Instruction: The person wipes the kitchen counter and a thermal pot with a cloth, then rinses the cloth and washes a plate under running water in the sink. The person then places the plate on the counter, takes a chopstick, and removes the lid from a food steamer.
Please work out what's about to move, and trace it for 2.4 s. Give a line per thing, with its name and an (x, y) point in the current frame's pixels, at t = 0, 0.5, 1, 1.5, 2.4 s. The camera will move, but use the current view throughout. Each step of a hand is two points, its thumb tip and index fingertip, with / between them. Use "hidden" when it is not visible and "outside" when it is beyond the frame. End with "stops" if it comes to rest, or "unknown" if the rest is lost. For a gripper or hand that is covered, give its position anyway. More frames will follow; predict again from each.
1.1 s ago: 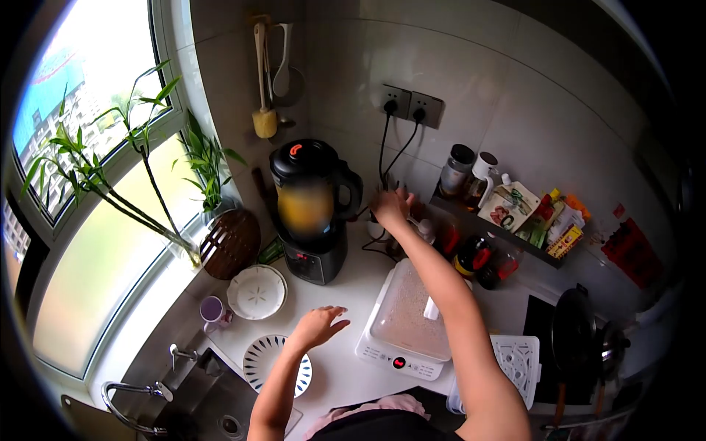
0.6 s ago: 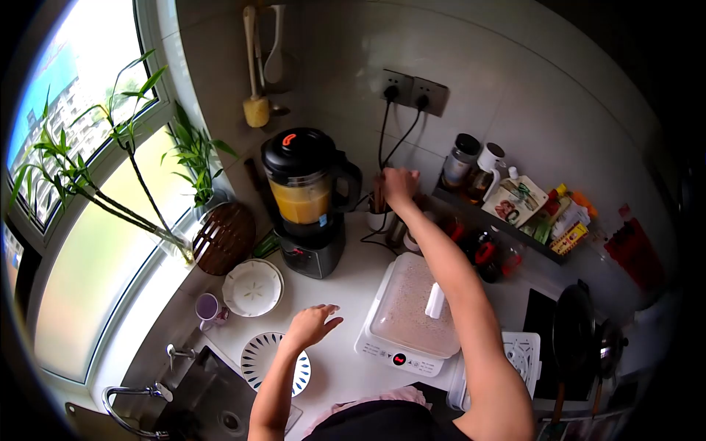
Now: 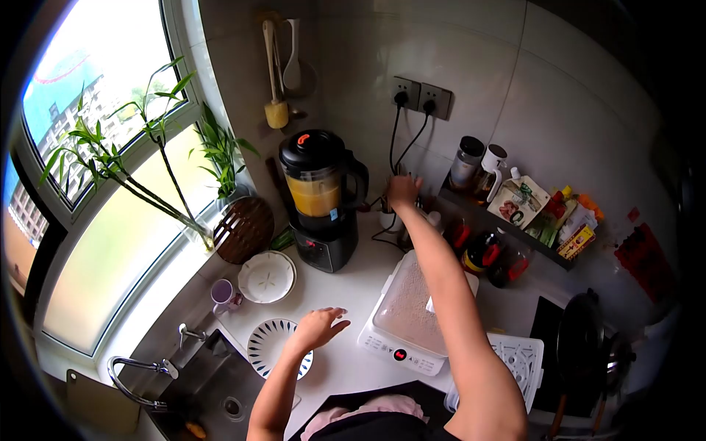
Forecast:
wooden chopstick: hidden (385, 250) (351, 297) (334, 314) (347, 325)
clear steamer lid with white handle: (417, 304) (417, 304) (417, 304) (440, 285) (445, 295)
left hand: (348, 323)/(344, 313) (369, 282)/(363, 263) (348, 315)/(351, 321) (334, 333)/(339, 340) (345, 344)/(350, 349)
right hand: (392, 187)/(394, 190) (410, 229)/(412, 229) (429, 283)/(447, 272) (460, 268)/(464, 260) (481, 295)/(481, 281)

